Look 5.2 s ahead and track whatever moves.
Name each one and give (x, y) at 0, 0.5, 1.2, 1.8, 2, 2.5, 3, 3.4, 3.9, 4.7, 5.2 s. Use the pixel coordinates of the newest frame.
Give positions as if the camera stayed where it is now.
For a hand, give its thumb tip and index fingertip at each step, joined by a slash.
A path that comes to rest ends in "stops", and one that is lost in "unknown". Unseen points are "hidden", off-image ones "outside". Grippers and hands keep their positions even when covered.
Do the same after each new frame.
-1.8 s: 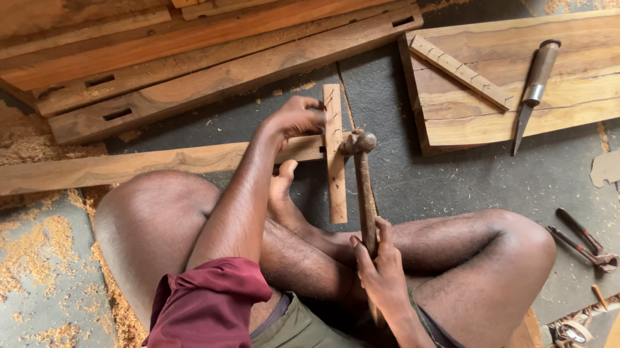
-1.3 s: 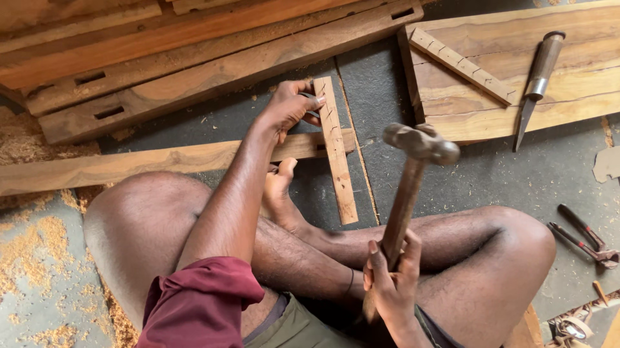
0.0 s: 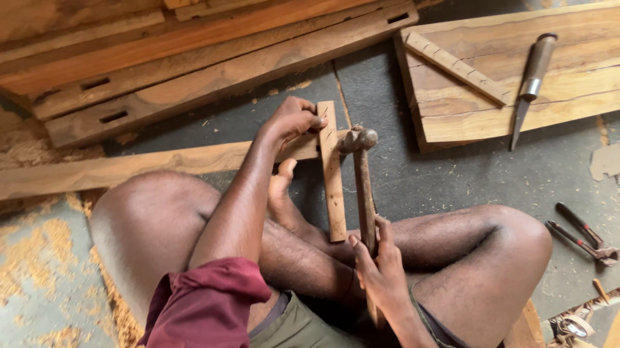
ball-peen hammer with wooden handle: (365, 203) (363, 203) (419, 202) (422, 177) (406, 180) (404, 182) (420, 186) (432, 191) (427, 187) (398, 185) (400, 185)
pale wooden strip with nails: (331, 171) (332, 169) (373, 152) (364, 163) (368, 164) (365, 163) (358, 130) (271, 108) (308, 123) (302, 118) (302, 124)
left hand: (324, 124)/(322, 122) (328, 119)/(326, 119) (353, 113)/(352, 107) (354, 115)/(353, 112) (354, 117)/(351, 114) (353, 115)/(354, 112) (349, 76)/(348, 72) (348, 113)/(339, 113) (348, 129)/(351, 127) (347, 125)/(346, 122) (349, 129)/(351, 122)
right hand: (352, 240)/(364, 220) (351, 237)/(362, 218) (392, 228)/(402, 220) (405, 210)/(416, 192) (396, 204)/(406, 186) (395, 211)/(405, 188) (406, 212)/(412, 199) (421, 206)/(424, 202) (414, 210)/(417, 200) (392, 212)/(404, 187) (388, 211)/(397, 196)

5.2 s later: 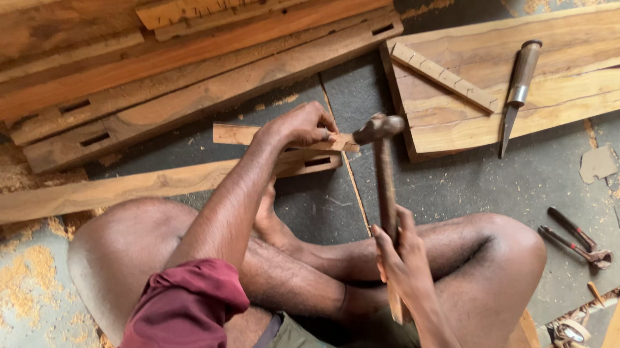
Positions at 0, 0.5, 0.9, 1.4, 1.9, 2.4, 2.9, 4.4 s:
ball-peen hammer with wooden handle: (387, 198) (378, 202) (383, 201) (390, 201) (391, 201) (382, 198) (385, 195) (399, 207)
pale wooden strip with nails: (286, 138) (283, 138) (284, 140) (277, 129) (284, 128) (281, 131) (283, 133) (422, 81)
left hand: (334, 142)/(336, 134) (331, 139)/(332, 134) (333, 141)/(333, 137) (332, 133)/(323, 135) (337, 128)/(318, 141) (337, 124)/(322, 136) (338, 127)/(320, 137) (431, 108)/(463, 89)
right hand: (375, 225)/(384, 209) (369, 233)/(378, 210) (369, 229)/(378, 209) (374, 229)/(382, 212) (375, 233)/(386, 209) (378, 225)/(386, 199) (377, 224)/(385, 201) (389, 206)/(393, 201)

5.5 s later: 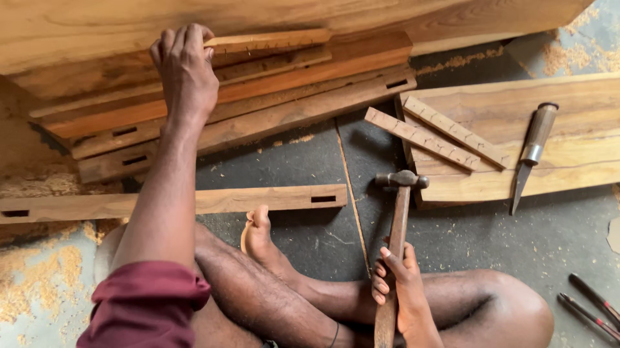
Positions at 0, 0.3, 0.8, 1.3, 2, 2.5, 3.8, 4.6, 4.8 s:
ball-peen hammer with wooden handle: (396, 249) (399, 251) (397, 256) (391, 260) (392, 256) (394, 252) (371, 255) (345, 249) (355, 248)
yellow-orange wooden strip with nails: (254, 41) (315, 118) (306, 177) (296, 164) (312, 162) (301, 150) (321, 154) (325, 149) (326, 149)
left hand: (206, 48)/(207, 36) (243, 102)/(252, 109) (275, 163)/(269, 160) (310, 198)/(309, 167) (318, 152)/(291, 153) (305, 140)/(271, 131) (319, 142)/(315, 140) (315, 137)/(309, 129) (314, 137)/(311, 131)
right hand: (383, 252)/(388, 249) (387, 250)/(393, 249) (381, 264)/(391, 258) (377, 266)/(386, 258) (380, 258)/(387, 259) (383, 258)/(389, 258) (354, 281)/(367, 260) (337, 277)/(349, 253) (344, 276)/(357, 247)

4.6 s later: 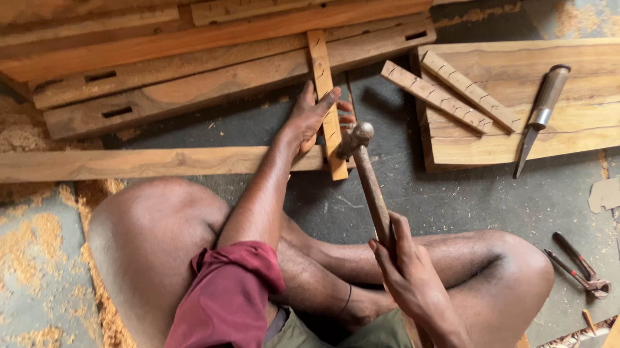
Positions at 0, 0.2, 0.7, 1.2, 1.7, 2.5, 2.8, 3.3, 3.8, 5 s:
ball-peen hammer with wooden handle: (379, 213) (388, 211) (383, 215) (369, 215) (406, 232) (375, 221) (413, 215) (391, 217) (386, 220) (395, 228)
yellow-orange wooden strip with nails: (327, 105) (329, 105) (329, 104) (327, 103) (341, 120) (334, 131) (336, 130) (336, 131) (335, 131) (331, 134)
left hand: (339, 89)/(324, 80) (339, 88)/(329, 82) (340, 87)/(329, 80) (339, 86)/(330, 84) (348, 108)/(342, 94) (341, 129)/(335, 110) (343, 127)/(334, 109) (344, 129)/(334, 108) (343, 128)/(322, 104) (337, 109)/(334, 101)
right hand: (373, 241)/(382, 217) (378, 240)/(388, 210) (374, 247)/(387, 212) (367, 253)/(376, 219) (387, 251)/(401, 231) (364, 254)/(376, 223) (392, 250)/(412, 220) (375, 244)/(388, 216) (371, 242)/(384, 214) (380, 246)/(391, 223)

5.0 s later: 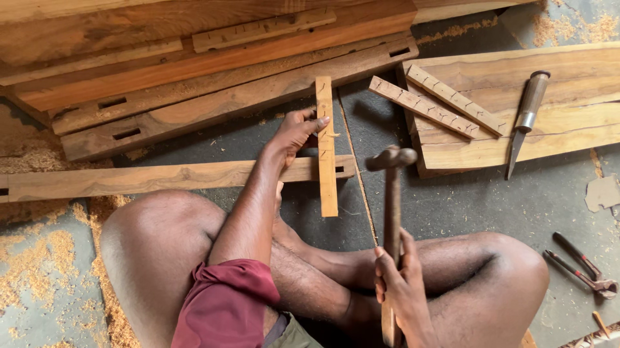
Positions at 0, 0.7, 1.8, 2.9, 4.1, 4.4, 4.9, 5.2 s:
ball-peen hammer with wooden handle: (391, 232) (408, 231) (369, 212) (359, 217) (401, 218) (396, 218) (375, 217) (382, 217)
yellow-orange wooden strip with nails: (326, 146) (336, 143) (333, 151) (333, 152) (333, 163) (333, 168) stops
left hand: (330, 122)/(327, 115) (337, 123)/(334, 113) (333, 130)/(329, 125) (334, 132)/(328, 127) (337, 146)/(323, 89) (334, 145)/(325, 94) stops
right hand: (378, 250)/(388, 227) (388, 247)/(400, 226) (361, 241)/(374, 209) (357, 240)/(368, 208) (376, 239)/(387, 215) (372, 241)/(385, 215) (362, 245)/(373, 212) (365, 243)/(379, 212)

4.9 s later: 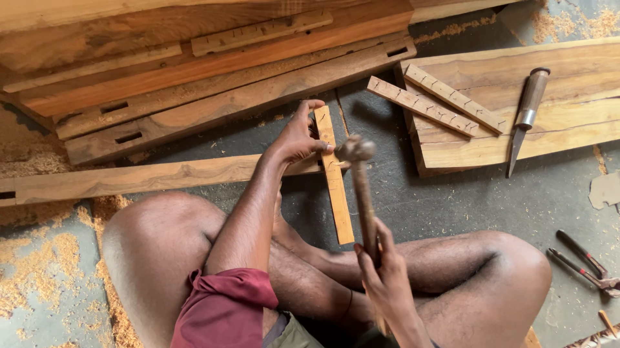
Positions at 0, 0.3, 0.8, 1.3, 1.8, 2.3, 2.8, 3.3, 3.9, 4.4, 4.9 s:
ball-peen hammer with wooden handle: (366, 220) (372, 221) (361, 219) (358, 225) (361, 219) (365, 217) (393, 236) (384, 234) (384, 234) (384, 234) (375, 229)
yellow-orange wooden strip with nails: (333, 175) (332, 174) (332, 174) (333, 175) (331, 175) (332, 175) (332, 175) (329, 171) (344, 184) (332, 181) (336, 180)
left hand: (334, 150)/(322, 104) (333, 150)/(321, 101) (330, 149)/(319, 102) (331, 150)/(319, 102) (328, 152)/(322, 102) (329, 151)/(321, 102) (329, 151)/(319, 100) (329, 150)/(324, 98) (341, 159)/(330, 109) (335, 159)/(332, 111) (324, 123)/(322, 114)
right hand: (359, 248)/(369, 215) (361, 246)/(375, 214) (354, 246)/(366, 214) (352, 250)/(364, 215) (354, 252)/(369, 212) (358, 250)/(375, 208) (382, 234)/(401, 211) (338, 162)/(334, 161) (348, 175)/(355, 176) (393, 180)/(386, 185) (379, 218)/(377, 209)

